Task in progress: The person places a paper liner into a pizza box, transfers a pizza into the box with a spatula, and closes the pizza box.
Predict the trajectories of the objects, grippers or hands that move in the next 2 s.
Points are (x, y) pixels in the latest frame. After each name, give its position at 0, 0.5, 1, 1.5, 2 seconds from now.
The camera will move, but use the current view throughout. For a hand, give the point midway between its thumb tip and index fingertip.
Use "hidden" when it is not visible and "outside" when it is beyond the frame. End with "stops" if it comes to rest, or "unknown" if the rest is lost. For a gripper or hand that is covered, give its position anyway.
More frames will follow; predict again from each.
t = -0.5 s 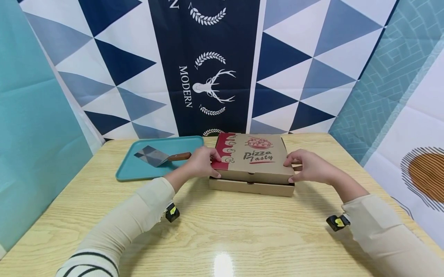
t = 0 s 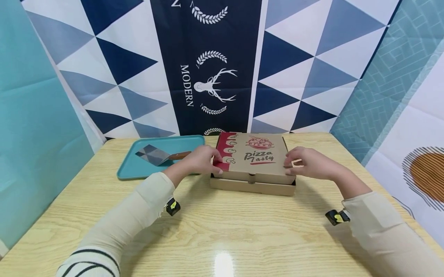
left hand: (230, 167) (239, 166) (239, 171) stops
right hand: (292, 170) (285, 170) (285, 175) stops

